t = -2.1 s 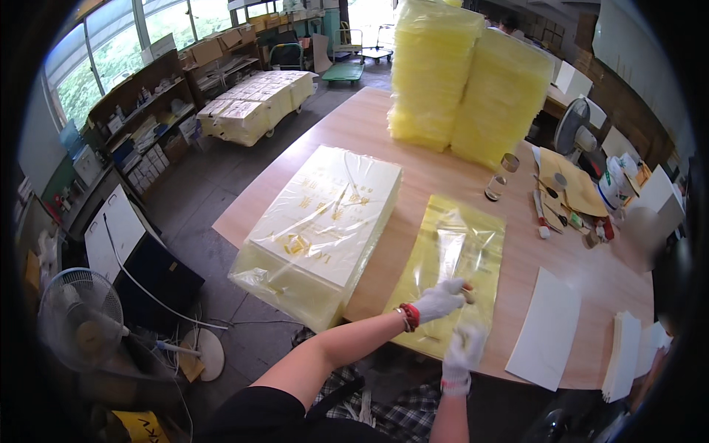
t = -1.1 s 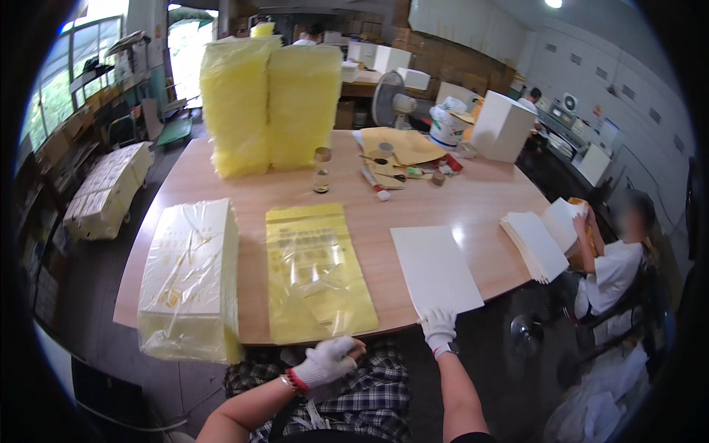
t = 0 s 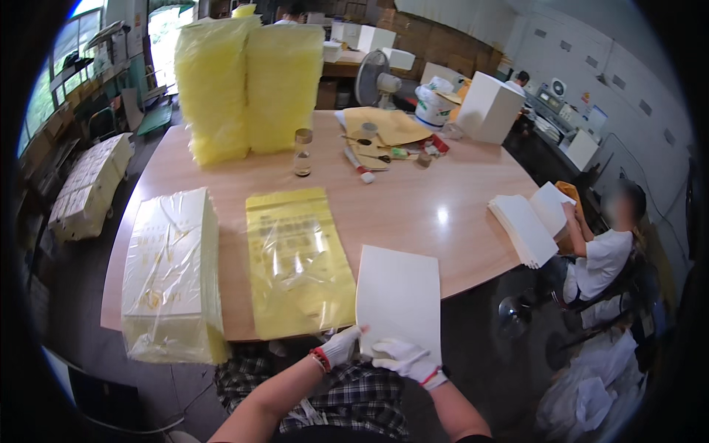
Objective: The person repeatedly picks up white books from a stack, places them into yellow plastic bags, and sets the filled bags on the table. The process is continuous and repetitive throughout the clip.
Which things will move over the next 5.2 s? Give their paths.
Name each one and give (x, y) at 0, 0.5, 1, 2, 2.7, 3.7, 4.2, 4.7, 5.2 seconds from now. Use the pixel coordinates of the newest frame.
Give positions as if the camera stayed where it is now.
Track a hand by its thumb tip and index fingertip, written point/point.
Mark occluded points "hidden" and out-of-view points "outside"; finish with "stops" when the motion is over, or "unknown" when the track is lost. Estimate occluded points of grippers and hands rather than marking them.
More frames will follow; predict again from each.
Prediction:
white paper booklet: (399, 305) (394, 304) (350, 319) (304, 346) (301, 313) (160, 255) stops
yellow plastic bag: (297, 271) (297, 271) (293, 265) (296, 280) (304, 323) (163, 272) (166, 267) stops
left hand: (369, 329)/(372, 330) (380, 379)/(379, 340) (307, 270)/(313, 264) (265, 345)/(258, 334) (267, 394)/(267, 391) (146, 346)/(145, 346) (219, 362)/(218, 360) (230, 372)/(227, 369) (240, 377)/(233, 368)
right hand: (384, 352)/(381, 345) (384, 338)/(383, 332) (385, 358)/(384, 344) (365, 347)/(365, 314) (371, 391)/(367, 374) (222, 342)/(222, 348) (367, 337)/(367, 337) (396, 343)/(394, 343) (459, 358)/(459, 358)

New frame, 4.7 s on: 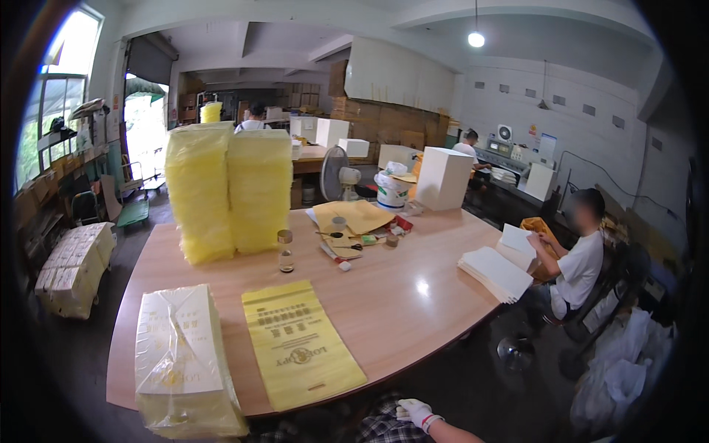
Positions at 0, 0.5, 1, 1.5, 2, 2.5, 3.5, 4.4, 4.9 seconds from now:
stack of white paper booklets: (495, 274) (495, 274) (495, 274) (495, 274) (491, 274) (485, 288) (475, 303) (417, 324) (429, 324)
red padded chair: hidden hidden hidden hidden hidden hidden (390, 419) outside outside
left hand: outside outside outside/(293, 439) (344, 393)/(343, 388) (427, 355)/(421, 343) (444, 348)/(442, 331) (444, 350)/(444, 332) outside unknown
right hand: (401, 402)/(399, 403) (466, 400)/(465, 400) (474, 401)/(477, 404) (501, 362)/(500, 362) (509, 292)/(509, 294) (511, 262)/(518, 260) (494, 276)/(499, 281) (441, 294)/(449, 305) (451, 304)/(455, 301)

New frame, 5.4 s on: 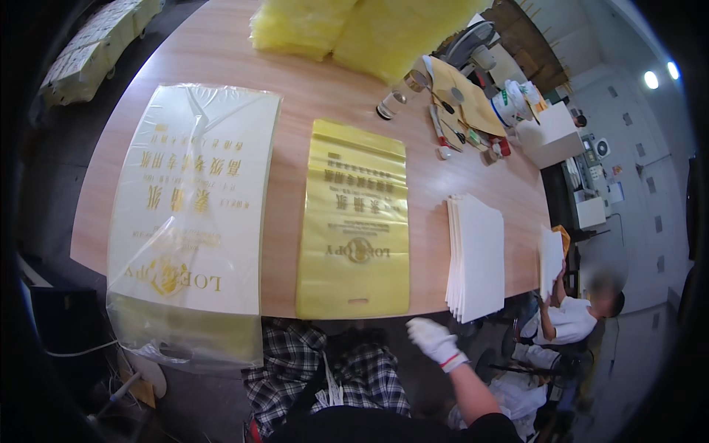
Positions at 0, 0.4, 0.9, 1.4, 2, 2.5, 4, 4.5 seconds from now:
left hand: outside/(238, 435) (224, 383)/(216, 375) (374, 338)/(360, 315) (425, 321)/(422, 316) (344, 368)/(348, 360) (281, 347)/(270, 341) (257, 351)/(252, 344) (353, 288)/(344, 285)
right hand: (418, 333)/(416, 325) (396, 336)/(397, 332) (431, 346)/(433, 339) (425, 311)/(428, 301) (399, 373)/(399, 363) (330, 321)/(332, 306) (320, 361)/(318, 350) (367, 343)/(363, 337)

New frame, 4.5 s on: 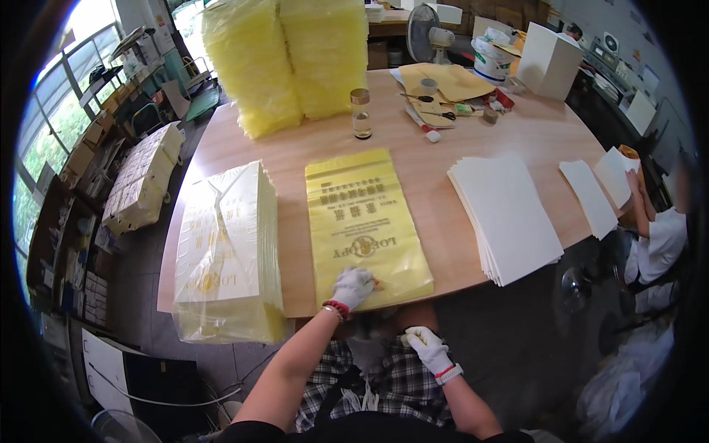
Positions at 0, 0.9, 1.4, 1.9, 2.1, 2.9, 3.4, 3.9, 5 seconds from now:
yellow plastic bag: (364, 227) (369, 226) (371, 233) (370, 240) (370, 240) (353, 242) (351, 240) (365, 239) (366, 348)
white paper booklet: hidden hidden (515, 212) (519, 211) (498, 256) (487, 274) (402, 326) (379, 312) (360, 343)
left hand: (375, 283)/(368, 283) (373, 241)/(374, 228) (387, 315)/(392, 303) (473, 334)/(475, 325) (461, 302)/(468, 301) (363, 255)/(362, 236) (362, 245)/(365, 230) (405, 312)/(408, 293) (328, 421)/(331, 407)
right hand: (409, 336)/(406, 332) (364, 271)/(363, 258) (498, 283)/(512, 260) (511, 273)/(513, 263) (484, 313)/(484, 307) (469, 338)/(478, 323) (431, 354)/(435, 343) (422, 301)/(434, 281) (419, 410)/(409, 389)

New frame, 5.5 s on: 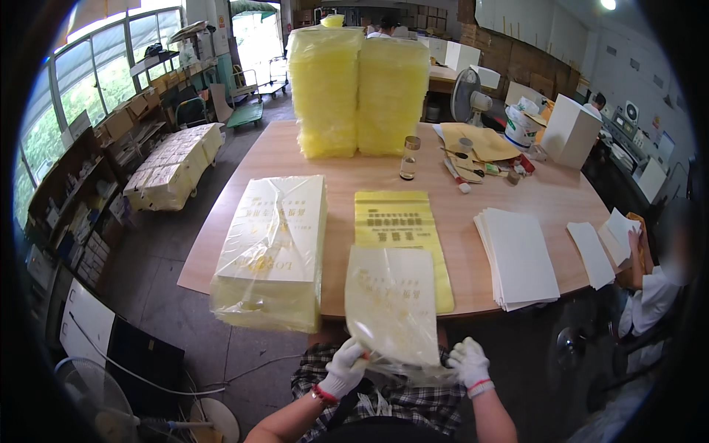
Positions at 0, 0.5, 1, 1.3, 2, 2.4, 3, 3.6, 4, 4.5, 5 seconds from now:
yellow plastic bag: (392, 315) (265, 246) (273, 244) stops
white paper booklet: (391, 303) (268, 230) (276, 229) stops
yellow plastic bag: (401, 238) (401, 238) (401, 238) (398, 246) (400, 238) (396, 251) (401, 259) (401, 259) (400, 252) (394, 260) (398, 268)
white paper booklet: hidden hidden hidden hidden hidden (517, 244) (527, 253) (475, 301) (449, 306) (401, 327) (395, 334)
left hand: (361, 359)/(364, 358) (221, 277)/(225, 277) (353, 346)/(352, 343) (403, 300)/(400, 299) (395, 256)/(397, 249) (400, 277)/(399, 254) (459, 326)/(463, 322) (455, 358)/(451, 329) (409, 262)/(399, 249) (412, 334)/(422, 316) (358, 315)/(355, 313)
right hand: (454, 354)/(452, 344) (308, 306)/(302, 303) (384, 355)/(379, 355) (410, 354)/(405, 353) (401, 293)/(412, 281) (406, 318)/(406, 311) (510, 295)/(517, 287) (479, 337)/(469, 332) (464, 351)/(469, 335) (440, 308)/(451, 293) (447, 334)/(454, 303)

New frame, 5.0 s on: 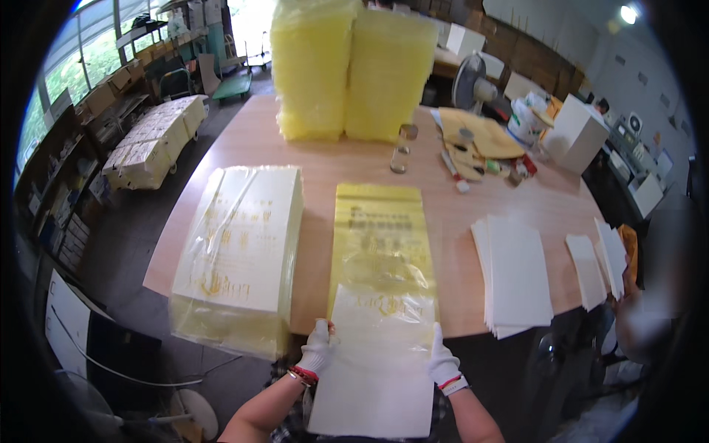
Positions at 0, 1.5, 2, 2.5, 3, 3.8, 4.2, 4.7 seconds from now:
yellow plastic bag: (382, 277) (233, 250) stops
white paper booklet: (374, 360) (237, 228) stops
white paper booklet: hidden hidden hidden hidden (519, 270) (526, 274) (514, 297) (470, 343)
left hand: (334, 331)/(331, 328) (182, 289)/(185, 291) (303, 365)/(304, 362) (384, 313)/(381, 310) (364, 261)/(367, 261) (375, 321)/(383, 306) (451, 341)/(457, 341) (436, 396)/(444, 360)
right hand: (431, 355)/(442, 322) (282, 322)/(273, 318) (349, 375)/(342, 373) (397, 365)/(392, 360) (414, 317)/(427, 310) (485, 320)/(505, 295) (480, 337)/(484, 331) (462, 361)/(455, 353)

